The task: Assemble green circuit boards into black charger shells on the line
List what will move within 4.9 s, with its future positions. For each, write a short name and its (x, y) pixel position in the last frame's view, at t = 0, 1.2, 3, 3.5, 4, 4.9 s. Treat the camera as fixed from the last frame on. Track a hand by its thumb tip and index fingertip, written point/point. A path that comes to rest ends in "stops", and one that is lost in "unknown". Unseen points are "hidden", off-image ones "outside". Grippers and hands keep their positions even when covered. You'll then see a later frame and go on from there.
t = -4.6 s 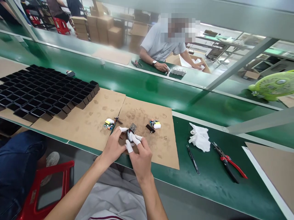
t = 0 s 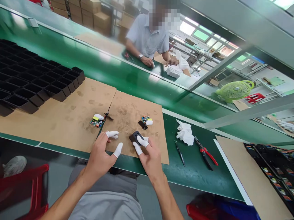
black charger with plug cap: (136, 138) (175, 139) hidden hidden hidden hidden
black charger shell: hidden hidden (35, 95) (63, 93) (75, 110) (145, 126)
green circuit board with plug cap: (97, 121) (97, 121) hidden (109, 113) (117, 109) (163, 128)
left hand: (118, 142)/(118, 135) (119, 143)/(119, 137) (80, 112)/(77, 108) (66, 100)/(71, 95) (86, 115)/(80, 105) (140, 137)/(148, 119)
right hand: (138, 145)/(135, 139) (159, 140)/(153, 134) unknown

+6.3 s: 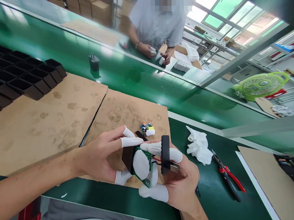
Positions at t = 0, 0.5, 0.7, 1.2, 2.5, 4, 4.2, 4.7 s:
black charger shell: (129, 158) (129, 157) (133, 155) (130, 158) (129, 156) (128, 155) (126, 155) (123, 153)
green circuit board with plug cap: (142, 166) (142, 163) (165, 168) (144, 164) (138, 158) (139, 162) (139, 161) (132, 161)
left hand: (134, 175)/(149, 145) (133, 175)/(148, 143) (132, 169)/(146, 140) (136, 178)/(150, 142) (132, 172)/(146, 147) (133, 170)/(140, 144) (133, 170)/(138, 145) (130, 163)/(133, 146)
right hand: (134, 197)/(147, 152) (136, 190)/(151, 149) (158, 203)/(170, 149) (135, 195)/(149, 148) (129, 177)/(140, 143) (131, 183)/(141, 145) (131, 185)/(139, 145) (126, 177)/(134, 149)

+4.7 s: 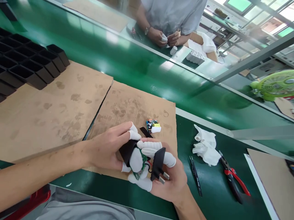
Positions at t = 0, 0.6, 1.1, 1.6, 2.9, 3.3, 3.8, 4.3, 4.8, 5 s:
black charger shell: (128, 152) (124, 152) (123, 150) (122, 147) (127, 153) stops
green circuit board with plug cap: (138, 161) (135, 158) (138, 163) (146, 157) (145, 168) (140, 165) (137, 164) (137, 162) (137, 161) (137, 159)
left hand: (135, 161)/(139, 145) (122, 152)/(124, 149) (121, 151)/(121, 148) (138, 166)/(133, 145) (141, 168)/(139, 151) (143, 171)/(138, 152) (141, 167)/(138, 154) (141, 166)/(135, 154) (140, 168)/(133, 153) (140, 168)/(133, 152)
right hand: (130, 176)/(140, 150) (126, 167)/(133, 149) (132, 169)/(141, 153) (140, 165)/(147, 159) (132, 200)/(153, 155) (130, 195)/(148, 153) (128, 189)/(144, 153) (127, 185)/(141, 152) (130, 180)/(148, 148) (130, 178)/(150, 145)

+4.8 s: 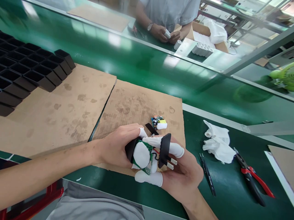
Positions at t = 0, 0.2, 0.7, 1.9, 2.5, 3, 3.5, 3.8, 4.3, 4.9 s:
green circuit board with plug cap: (143, 156) (143, 154) (143, 154) (149, 161) (143, 156) (142, 156) (141, 155) (141, 154) (140, 152) (142, 152)
right hand: (137, 176)/(153, 142) (137, 174)/(155, 140) (137, 175)/(154, 139) (139, 183)/(160, 149) (136, 175)/(145, 145) (135, 170)/(146, 146) (135, 169)/(143, 146) (137, 166)/(144, 149) stops

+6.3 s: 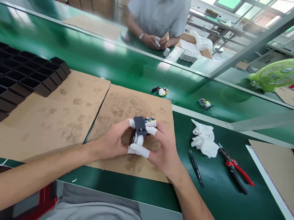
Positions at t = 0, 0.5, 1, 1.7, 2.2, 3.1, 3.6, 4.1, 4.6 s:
black charger shell: (135, 140) (134, 138) (138, 144) outside (127, 178) (129, 146) (129, 145) (128, 143) (130, 152)
green circuit board with plug cap: (139, 139) (137, 136) (140, 145) outside (128, 193) (133, 145) (132, 132) (130, 115) (120, 124)
right hand: (130, 146)/(135, 132) (132, 141)/(136, 131) (149, 136)/(155, 126) unknown

